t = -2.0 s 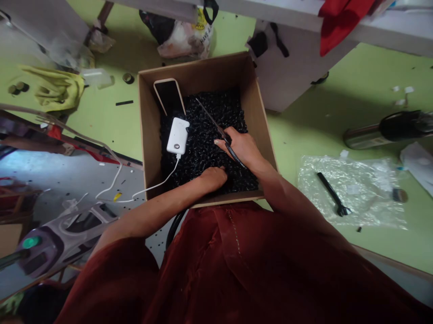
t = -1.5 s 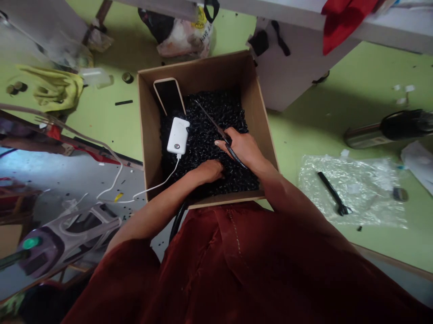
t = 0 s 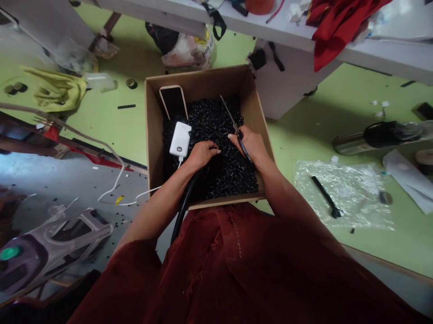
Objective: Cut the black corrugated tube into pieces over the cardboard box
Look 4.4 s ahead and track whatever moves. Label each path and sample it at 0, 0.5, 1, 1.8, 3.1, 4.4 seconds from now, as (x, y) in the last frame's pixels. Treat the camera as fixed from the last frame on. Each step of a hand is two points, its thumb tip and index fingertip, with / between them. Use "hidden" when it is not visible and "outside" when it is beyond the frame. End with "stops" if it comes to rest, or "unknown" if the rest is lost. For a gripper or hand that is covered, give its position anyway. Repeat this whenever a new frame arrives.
large black-handled scissors: (236, 131) (239, 122) (237, 126) (241, 122) (236, 124) (241, 120)
black corrugated tube: (186, 198) (189, 208) (192, 217) (189, 190) (190, 194) (193, 189)
right hand: (231, 136)/(235, 134) (232, 133)/(234, 129) (231, 134)/(234, 131) (234, 130)/(236, 128) (231, 132)/(233, 128) (234, 128)/(236, 126)

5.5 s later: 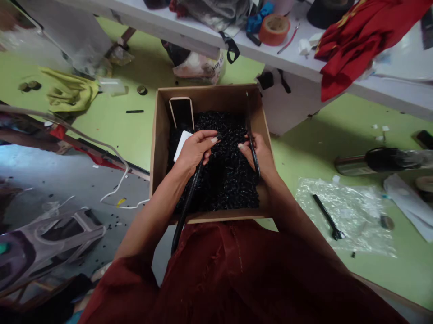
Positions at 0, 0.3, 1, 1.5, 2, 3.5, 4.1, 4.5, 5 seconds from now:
large black-handled scissors: (251, 136) (233, 148) (227, 154) (228, 156) (228, 157) (236, 145) (238, 144) (238, 146) (228, 153)
black corrugated tube: (189, 196) (190, 195) (192, 198) (194, 198) (194, 199) (179, 206) (175, 221) (185, 201) (189, 197)
left hand: (216, 139)/(217, 134) (210, 136)/(209, 136) (211, 139)/(207, 137) (214, 142)/(210, 140) (215, 142)/(211, 140) (219, 171)/(220, 169) (210, 183)/(212, 181) (219, 153)/(217, 149) (209, 140)/(208, 139)
right hand: (239, 146)/(245, 136) (224, 161)/(229, 145) (220, 167)/(225, 152) (220, 166)/(224, 153) (222, 163)/(223, 158) (231, 154)/(233, 152) (234, 153)/(235, 150) (232, 153)/(234, 150) (223, 163)/(226, 153)

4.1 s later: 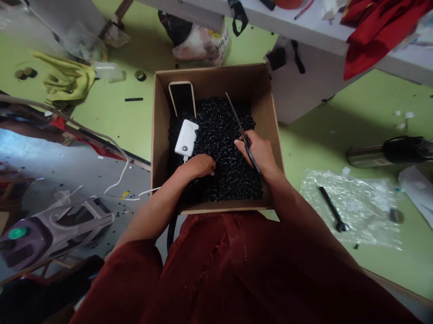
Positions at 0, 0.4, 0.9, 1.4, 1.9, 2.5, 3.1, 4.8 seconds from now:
large black-handled scissors: (242, 132) (242, 135) (231, 142) (230, 146) (231, 146) (231, 147) (229, 147) (249, 130)
black corrugated tube: (177, 212) (186, 192) (190, 188) (191, 188) (191, 188) (192, 188) (192, 189) hidden
left hand: (212, 174)/(214, 172) (221, 143)/(219, 139) (210, 128)/(210, 128) (212, 131)/(210, 127) (212, 130)/(209, 129) (214, 131)/(211, 130) (212, 132)/(209, 133) unknown
right hand: (237, 142)/(239, 140) (235, 143)/(238, 140) (225, 154)/(229, 142) (224, 154)/(228, 145) (223, 157)/(227, 143) (224, 154)/(227, 149) (225, 154)/(228, 152) (242, 136)/(245, 131)

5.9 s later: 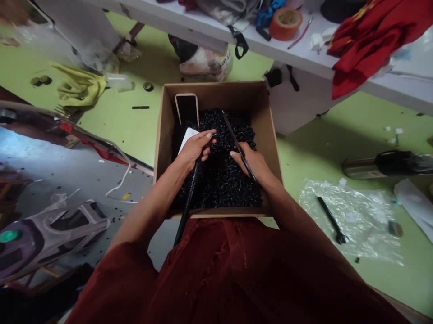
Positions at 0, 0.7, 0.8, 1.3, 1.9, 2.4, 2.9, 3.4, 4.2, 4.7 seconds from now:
large black-handled scissors: (238, 146) (230, 154) (230, 155) (230, 154) (228, 155) (233, 150) (234, 149) (250, 139) (250, 140) (248, 144)
black corrugated tube: (190, 193) (190, 192) (190, 192) (191, 194) (192, 194) (191, 194) (193, 194) (191, 204) (194, 216) (196, 207)
left hand: (212, 135)/(217, 131) (212, 137)/(211, 135) (213, 139)/(211, 136) (216, 141)/(214, 139) (214, 142)/(213, 141) (216, 142)/(215, 141) (220, 141)/(217, 148) (228, 162)/(230, 163) (248, 171)/(244, 169) (237, 161)/(237, 155)
right hand: (231, 154)/(234, 149) (223, 164)/(227, 153) (223, 164)/(227, 153) (224, 161)/(227, 157) (228, 162)/(228, 159) (231, 158)/(234, 154) (231, 157)/(235, 153) (243, 146)/(245, 146) (244, 146)/(246, 144) (240, 149)/(242, 147)

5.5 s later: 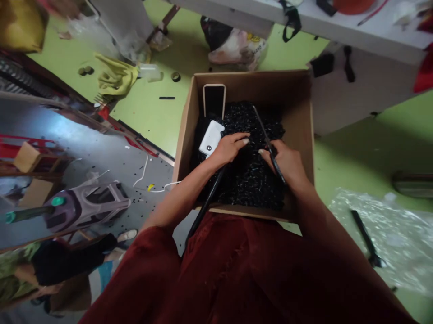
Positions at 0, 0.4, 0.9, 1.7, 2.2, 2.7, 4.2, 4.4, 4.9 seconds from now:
large black-handled scissors: (269, 145) (266, 147) (277, 137) (256, 146) (278, 135) (281, 133) (258, 148) stops
black corrugated tube: (215, 193) (215, 189) (213, 192) (226, 198) (232, 197) (229, 197) hidden (204, 188) (204, 187)
right hand: (262, 152)/(265, 147) (259, 153)/(263, 147) (268, 145)/(273, 139) (240, 161)/(244, 151) (259, 148)/(265, 142) (263, 146)/(268, 140) (247, 158)/(252, 145) (246, 159)/(253, 145) (252, 156)/(254, 148)

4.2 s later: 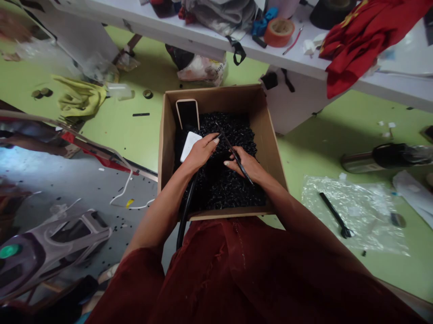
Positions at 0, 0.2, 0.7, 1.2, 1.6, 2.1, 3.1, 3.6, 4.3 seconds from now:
right hand: (225, 164)/(228, 151) (224, 165)/(229, 150) (229, 161)/(230, 153) (236, 162)/(231, 156) (236, 163)/(232, 157) (237, 163)/(232, 157) (232, 159)/(232, 153) (226, 166)/(228, 154) (226, 167)/(228, 154)

